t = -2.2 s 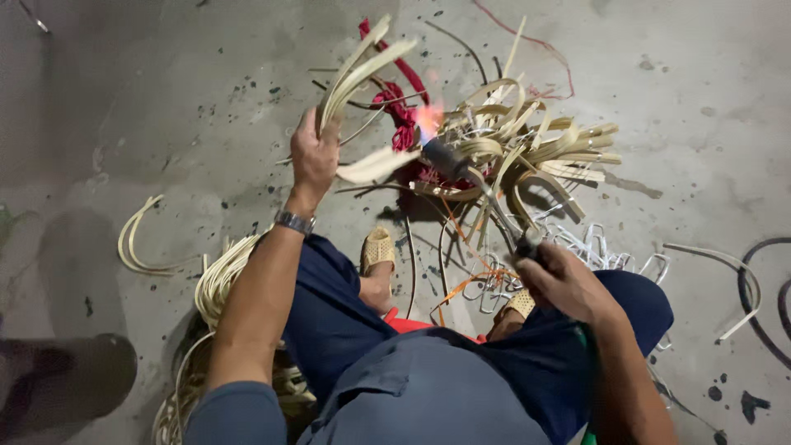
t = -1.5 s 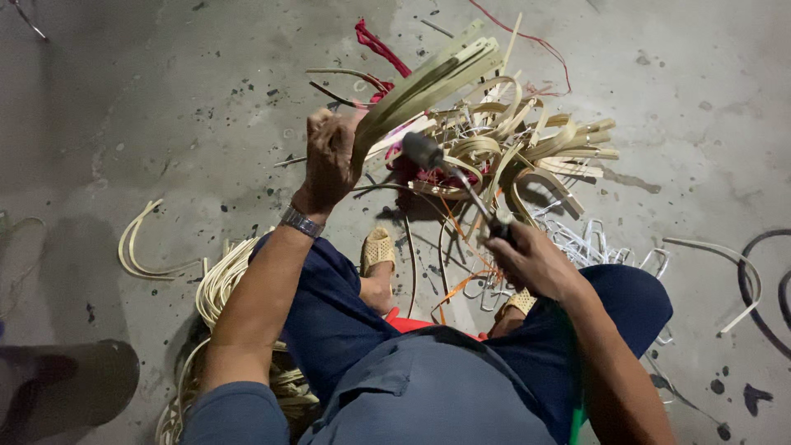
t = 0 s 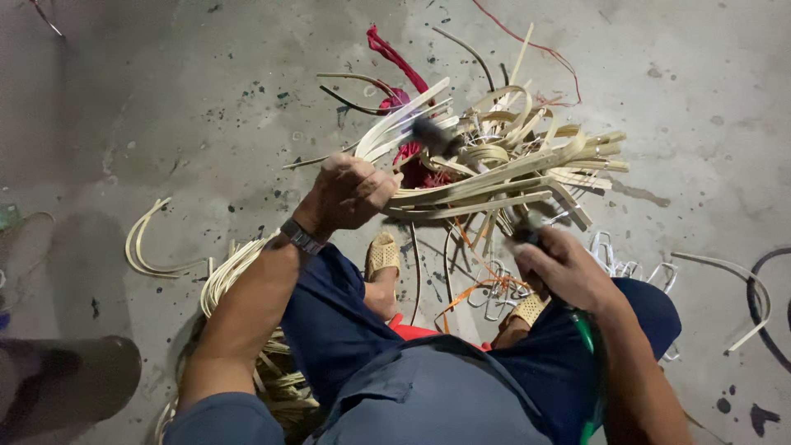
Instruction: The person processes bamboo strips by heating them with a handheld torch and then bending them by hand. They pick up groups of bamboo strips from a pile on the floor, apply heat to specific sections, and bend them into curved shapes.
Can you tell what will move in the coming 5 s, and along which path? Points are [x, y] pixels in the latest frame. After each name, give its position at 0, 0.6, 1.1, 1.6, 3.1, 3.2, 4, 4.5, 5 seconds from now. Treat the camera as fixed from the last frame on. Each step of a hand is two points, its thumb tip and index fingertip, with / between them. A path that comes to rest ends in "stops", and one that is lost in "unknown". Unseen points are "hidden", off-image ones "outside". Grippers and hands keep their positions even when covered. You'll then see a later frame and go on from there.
handheld gas torch: [492, 185] [489, 204] [485, 205] [495, 187] [493, 199] [490, 202] [567, 172] [543, 170] [567, 144]
bundle of curved bamboo strips: [408, 195] [341, 171] [342, 189] [344, 194] [349, 184] [348, 186] [378, 219] [427, 244] [445, 274]
left hand: [391, 188]/[391, 185] [311, 145]/[313, 135] [301, 164]/[316, 169] [305, 168]/[319, 175] [370, 193]/[382, 175] [369, 194]/[383, 175] [374, 188]/[374, 186] [405, 209]/[412, 197] [420, 219]/[428, 211]
right hand: [518, 250]/[517, 254] [522, 270]/[514, 271] [513, 263]/[511, 263] [514, 258]/[513, 263] [512, 252]/[534, 261] [514, 252]/[540, 262] [553, 220]/[553, 225] [539, 203]/[521, 213] [523, 209]/[537, 203]

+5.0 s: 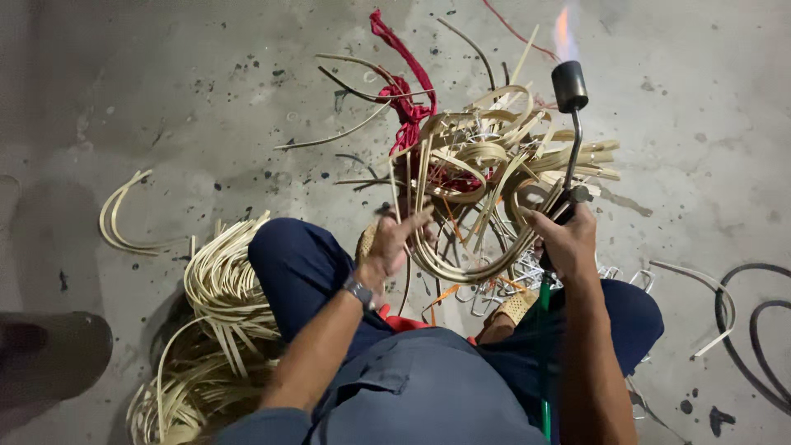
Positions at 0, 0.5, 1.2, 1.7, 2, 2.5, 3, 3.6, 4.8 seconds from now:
handheld gas torch: [575, 151] [568, 164] [482, 186] [476, 186] [456, 215] [448, 218] [464, 209] [494, 168] [506, 170]
bundle of curved bamboo strips: [442, 269] [420, 241] [378, 192] [382, 196] [384, 187] [381, 174] [380, 166] [383, 182] [375, 187]
left hand: [423, 213]/[429, 206] [402, 157]/[405, 148] [370, 128]/[359, 123] [375, 134]/[364, 126] [368, 133]/[360, 126] [360, 129]/[357, 123] [356, 125]/[351, 115] [360, 132]/[349, 123] [341, 99]/[344, 105]
right hand: [525, 211]/[539, 206] [544, 211]/[547, 216] [485, 243]/[499, 248] [478, 241]/[499, 247] [466, 267]/[490, 276] [456, 270]/[481, 282] [471, 259]/[488, 269] [495, 224]/[514, 232] [511, 228]/[518, 225]

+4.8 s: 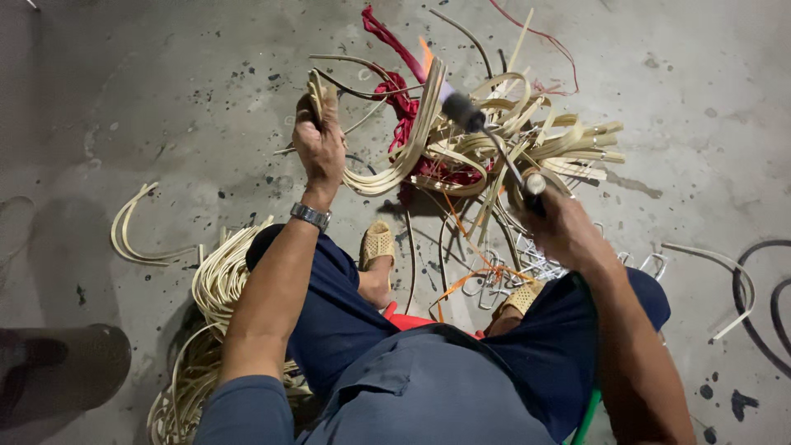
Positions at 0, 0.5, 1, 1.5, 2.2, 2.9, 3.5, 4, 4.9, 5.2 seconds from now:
handheld gas torch: [504, 156] [468, 208] [443, 205] [477, 194] [511, 194] [485, 193] [467, 206] [479, 181] [465, 191] [472, 199]
bundle of curved bamboo strips: [371, 183] [369, 164] [380, 160] [371, 162] [417, 153] [398, 150] [393, 134] [394, 115] [406, 120] [357, 134]
left hand: [329, 97]/[333, 102] [318, 91]/[321, 98] [355, 118]/[346, 108] [418, 204]/[428, 189] [431, 224]/[445, 219] [427, 216]/[438, 213] [435, 195]/[441, 191] [431, 164]/[431, 157] [384, 90]/[385, 84] [287, 92]/[290, 94]
right hand: [513, 215]/[520, 211] [488, 259]/[503, 262] [459, 256]/[484, 267] [500, 251]/[510, 259] [529, 254]/[527, 262] [509, 259]/[510, 268] [489, 258]/[500, 269] [507, 241]/[506, 244] [472, 249]/[494, 260] [482, 261]/[494, 271]

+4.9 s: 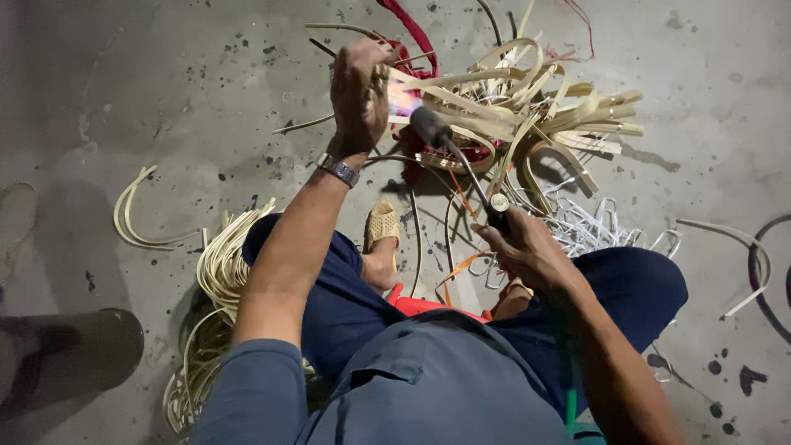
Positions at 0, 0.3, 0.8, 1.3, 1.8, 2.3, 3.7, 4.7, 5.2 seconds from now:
handheld gas torch: [470, 172] [477, 180] [461, 191] [480, 184] [494, 171] [484, 186] [543, 164] hidden hidden
bundle of curved bamboo strips: [405, 96] [355, 112] [369, 125] [373, 129] [372, 126] [384, 127] [243, 290] [206, 287] [206, 272]
left hand: [381, 64]/[381, 56] [278, 68]/[282, 70] [321, 170]/[325, 162] [341, 171]/[344, 161] [345, 170]/[352, 160] [343, 171]/[349, 165] [312, 287]/[311, 290] [261, 278]/[205, 280] [252, 281]/[206, 285]
right hand: [477, 233]/[500, 244] [487, 245]/[500, 255] [481, 243]/[487, 252] [507, 238]/[508, 242] [508, 228]/[510, 240] [498, 241]/[500, 249] [535, 201]/[541, 208] unknown

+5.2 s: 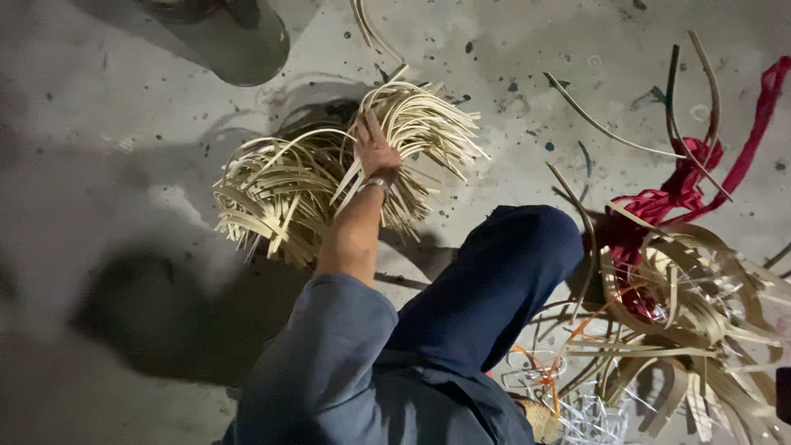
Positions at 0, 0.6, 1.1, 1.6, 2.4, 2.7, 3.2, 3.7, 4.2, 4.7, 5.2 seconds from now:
handheld gas torch: hidden outside outside outside outside outside outside outside outside outside [777, 434]
bundle of curved bamboo strips: hidden hidden [709, 362] [649, 301] [694, 282] outside outside outside [739, 310] [778, 225] outside
orange tie string: [544, 368] [544, 368] [544, 368] [544, 368] [559, 341] outside outside outside outside outside outside
left hand: [390, 148]/[367, 108] [388, 157]/[363, 123] [667, 204]/[703, 168] [634, 321]/[646, 322] [637, 264]/[652, 250] [748, 231]/[756, 206] [788, 365]/[782, 344] [742, 353]/[736, 333] [638, 250]/[640, 252] [715, 197]/[688, 196] [748, 261]/[728, 235]

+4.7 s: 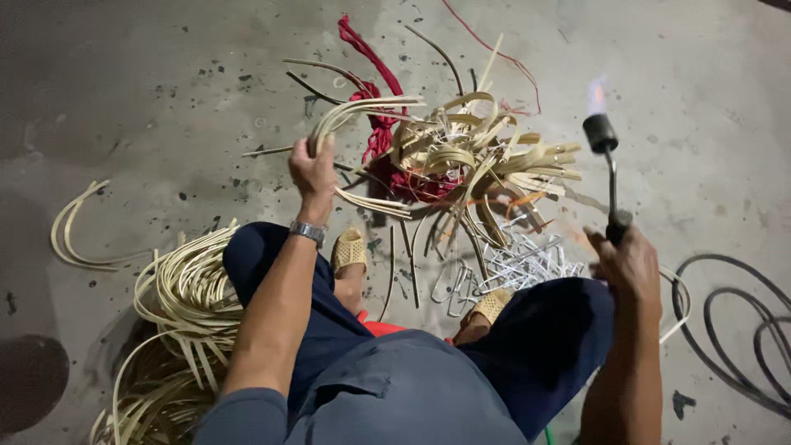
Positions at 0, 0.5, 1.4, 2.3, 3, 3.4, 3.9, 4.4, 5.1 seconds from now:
handheld gas torch: [612, 183] [467, 190] [465, 202] [483, 201] [498, 159] [506, 180] [504, 174] [508, 191] [502, 186]
bundle of curved bamboo strips: [326, 130] [364, 137] [354, 143] [373, 165] [379, 166] [378, 172] [380, 174] [387, 150] [363, 153]
left hand: [326, 138]/[322, 149] [371, 143]/[354, 143] [364, 149]/[356, 147] [381, 165]/[384, 158] [388, 187]/[400, 176] [380, 191]/[399, 176] [380, 196]/[402, 182] [379, 166]/[379, 145] [363, 163]/[363, 171]
right hand: [592, 235]/[610, 242] [478, 246]/[480, 252] [474, 255]/[483, 257] [510, 257]/[520, 266] [520, 208]/[541, 211] [533, 230]/[558, 229] [535, 218]/[552, 219] [533, 238]/[551, 247] [513, 243]/[520, 244]

